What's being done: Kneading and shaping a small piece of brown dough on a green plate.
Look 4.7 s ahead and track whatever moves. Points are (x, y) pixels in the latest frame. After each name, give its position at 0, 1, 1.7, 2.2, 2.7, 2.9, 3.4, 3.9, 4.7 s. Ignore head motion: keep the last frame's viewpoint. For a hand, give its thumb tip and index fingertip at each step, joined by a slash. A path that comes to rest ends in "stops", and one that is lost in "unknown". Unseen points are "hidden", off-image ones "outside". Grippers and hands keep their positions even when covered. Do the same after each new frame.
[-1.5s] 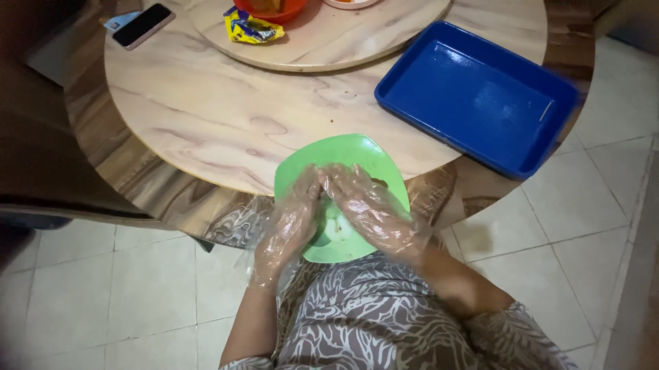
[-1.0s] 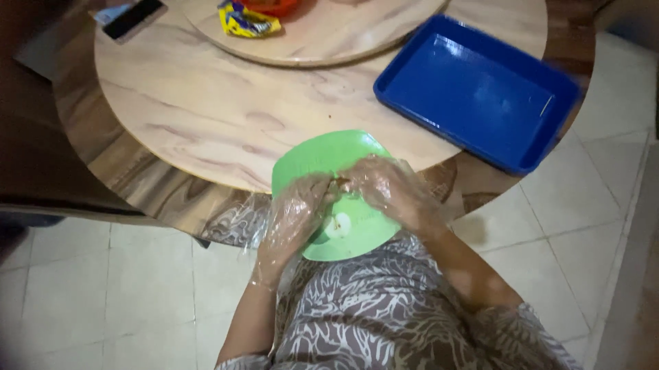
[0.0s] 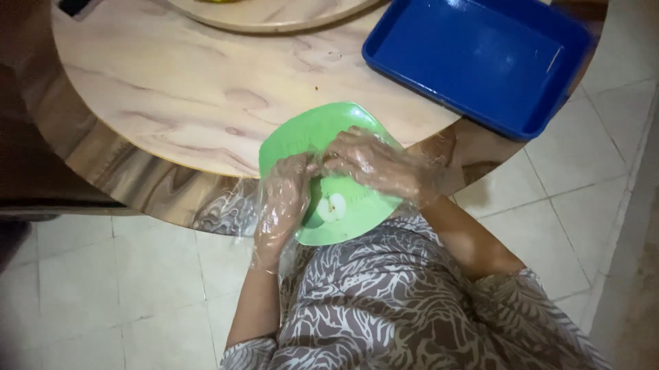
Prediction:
small piece of brown dough: (320, 166) (339, 161) (324, 164) (332, 171) (331, 176) (330, 175) (330, 171) (332, 165) (327, 175)
left hand: (315, 169)/(312, 162) (326, 174)/(328, 157) (318, 177)/(303, 161) (342, 185)/(320, 149) (331, 190)/(333, 155) (329, 189)/(330, 159) (339, 180)/(337, 165) (334, 173)/(327, 165) (321, 195)/(317, 168)
right hand: (329, 167)/(328, 164) (352, 165)/(350, 161) (336, 176)/(325, 162) (342, 162)/(330, 146) (333, 173)/(321, 153) (338, 176)/(325, 156) (350, 165)/(341, 169) (323, 171)/(316, 163) (345, 182)/(334, 163)

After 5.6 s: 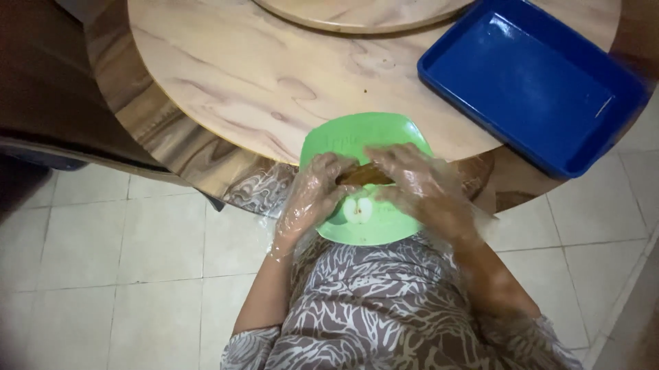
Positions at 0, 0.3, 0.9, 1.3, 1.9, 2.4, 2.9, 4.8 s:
small piece of brown dough: (364, 176) (363, 171) (353, 173) (370, 168) (371, 163) (369, 172) (370, 172) (363, 177)
left hand: (355, 195)/(357, 161) (355, 192)/(356, 163) (355, 190)/(353, 162) (362, 191)/(362, 161) (361, 180)/(365, 153) (366, 187)/(366, 169) (355, 189)/(356, 157) (366, 177)/(364, 182)
right hand: (371, 199)/(364, 158) (387, 181)/(380, 165) (361, 180)/(349, 158) (377, 184)/(377, 158) (375, 171)/(367, 148) (368, 182)/(361, 155) (383, 184)/(376, 157) (383, 178)/(370, 171)

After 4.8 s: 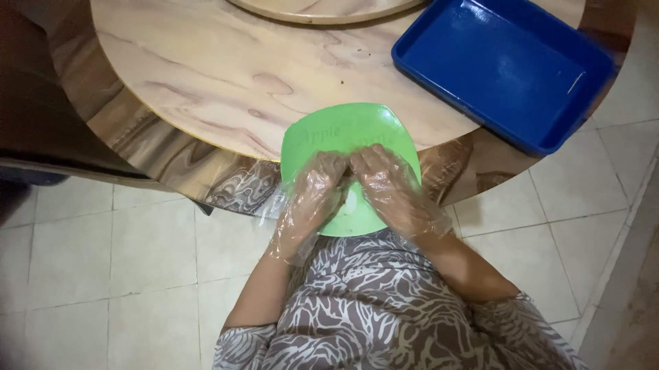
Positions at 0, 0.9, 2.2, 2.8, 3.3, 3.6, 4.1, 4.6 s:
small piece of brown dough: (348, 171) (359, 164) (348, 167) (345, 167) (338, 171) (336, 168) (341, 167) (323, 173)
left hand: (351, 171)/(349, 176) (347, 172)/(345, 167) (343, 188)/(341, 149) (331, 187)/(330, 158) (334, 186)/(335, 162) (330, 188)/(330, 157) (326, 186)/(324, 161) (317, 183)/(324, 161)
right hand: (367, 171)/(354, 164) (370, 163)/(364, 156) (352, 190)/(338, 156) (369, 173)/(360, 155) (341, 179)/(335, 150) (350, 174)/(345, 151) (370, 170)/(361, 155) (333, 179)/(332, 166)

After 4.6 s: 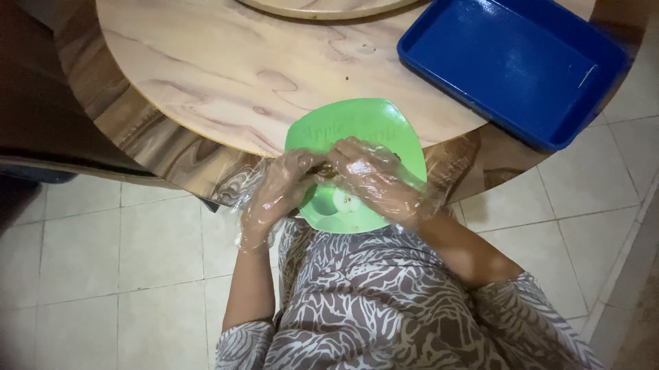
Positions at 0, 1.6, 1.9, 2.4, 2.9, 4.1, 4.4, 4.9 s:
small piece of brown dough: (326, 171) (354, 160) (356, 155) (350, 151) (351, 154) stops
left hand: (321, 181)/(327, 159) (341, 162)/(341, 155) (341, 164)/(342, 142) (346, 166)/(344, 146) (346, 157)/(343, 151) (349, 169)/(350, 158) (350, 168)/(347, 154) (352, 169)/(348, 152)
right hand: (337, 176)/(336, 164) (374, 152)/(368, 157) (379, 140)/(371, 147) (362, 156)/(360, 157) (362, 148)/(365, 157) (380, 142)/(370, 138) (373, 144)/(371, 149) (367, 148)/(372, 146)

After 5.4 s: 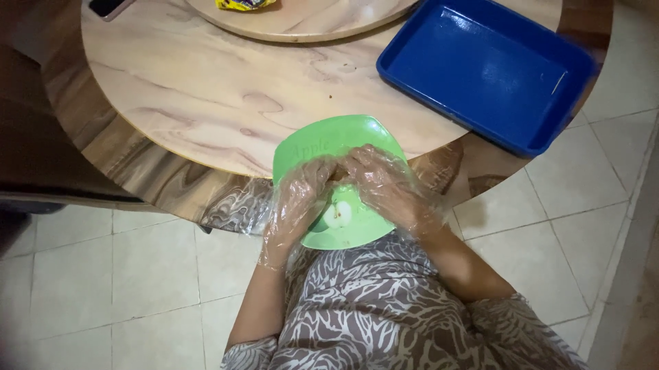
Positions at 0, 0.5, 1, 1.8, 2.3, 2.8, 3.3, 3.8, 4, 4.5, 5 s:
left hand: (337, 183)/(335, 167) (340, 185)/(338, 167) (338, 186)/(337, 168) (340, 185)/(337, 168) (339, 185)/(337, 168) (339, 184)/(337, 168) (339, 187)/(337, 166) (337, 186)/(336, 166) (336, 185)/(332, 170) (337, 185)/(332, 167) (337, 186)/(320, 175)
right hand: (348, 163)/(352, 163) (344, 173)/(346, 170) (347, 166)/(350, 173) (348, 174)/(354, 172) (345, 175)/(347, 168) (344, 171)/(355, 161) (340, 180)/(346, 167) (348, 171)/(345, 170) (351, 169)/(351, 172) (354, 175)/(352, 163) (358, 201)/(342, 178)

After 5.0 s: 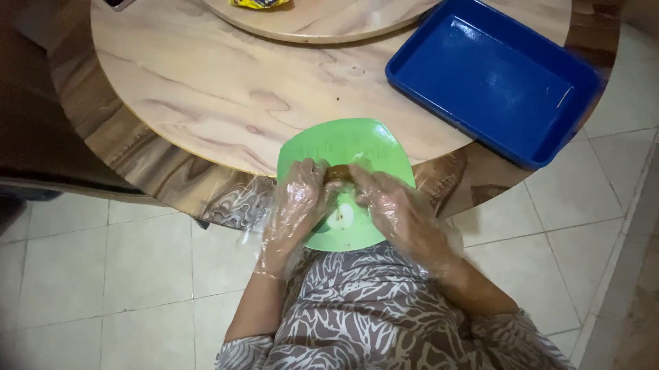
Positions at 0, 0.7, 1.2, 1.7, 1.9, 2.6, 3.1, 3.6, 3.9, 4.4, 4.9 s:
left hand: (340, 187)/(324, 175) (345, 196)/(338, 168) (334, 188)/(334, 170) (342, 190)/(336, 169) (345, 183)/(338, 167) (327, 190)/(321, 162) (332, 193)/(320, 166) (336, 198)/(333, 177) (327, 200)/(333, 175) (348, 197)/(348, 158) (338, 194)/(338, 171)
right hand: (362, 203)/(347, 179) (348, 197)/(344, 156) (357, 173)/(343, 162) (351, 190)/(342, 161) (338, 187)/(339, 172) (361, 181)/(347, 148) (368, 190)/(352, 161) (350, 185)/(333, 168) (342, 177)/(331, 165) (353, 181)/(345, 155) (351, 185)/(346, 166)

